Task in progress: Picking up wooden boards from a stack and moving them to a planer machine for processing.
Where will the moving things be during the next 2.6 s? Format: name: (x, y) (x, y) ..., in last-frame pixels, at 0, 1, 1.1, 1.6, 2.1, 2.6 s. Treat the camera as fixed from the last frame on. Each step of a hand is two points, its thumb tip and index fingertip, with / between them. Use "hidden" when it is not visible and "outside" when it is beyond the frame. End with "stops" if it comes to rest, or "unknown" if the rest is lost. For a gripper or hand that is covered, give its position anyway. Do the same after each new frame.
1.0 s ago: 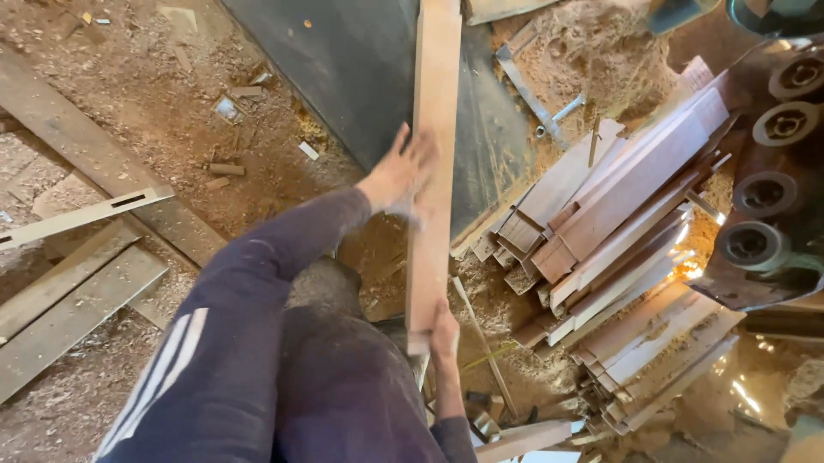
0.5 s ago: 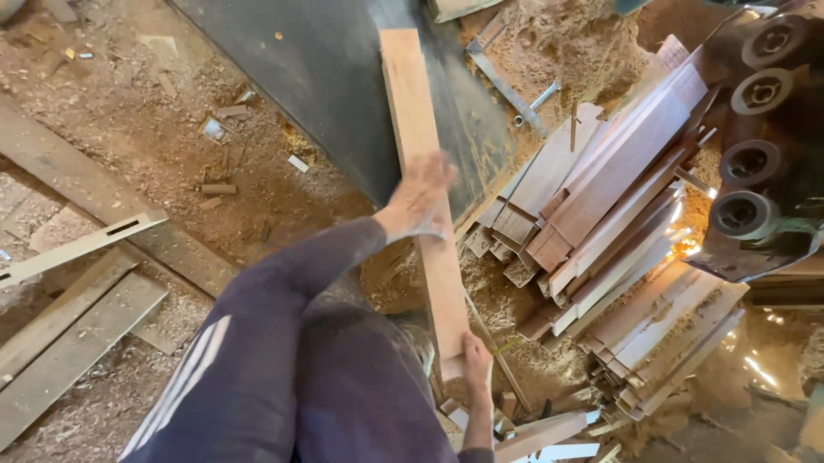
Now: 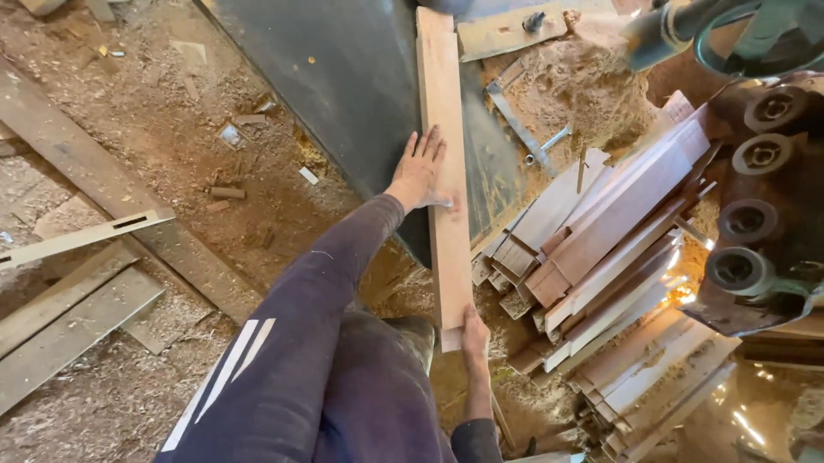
light wooden board with tenoned ends: (445, 180) (448, 238) (480, 273) (500, 230) (448, 205) (449, 181)
left hand: (457, 211)/(445, 146) (424, 276)/(465, 260) (468, 308)/(498, 287) (504, 247)/(488, 227) (455, 211)/(444, 162) (455, 182)/(445, 129)
right hand: (470, 307)/(465, 310) (470, 372)/(456, 371) (512, 388)/(495, 382) (487, 377)/(476, 386) (469, 316)/(466, 321) (473, 293)/(461, 306)

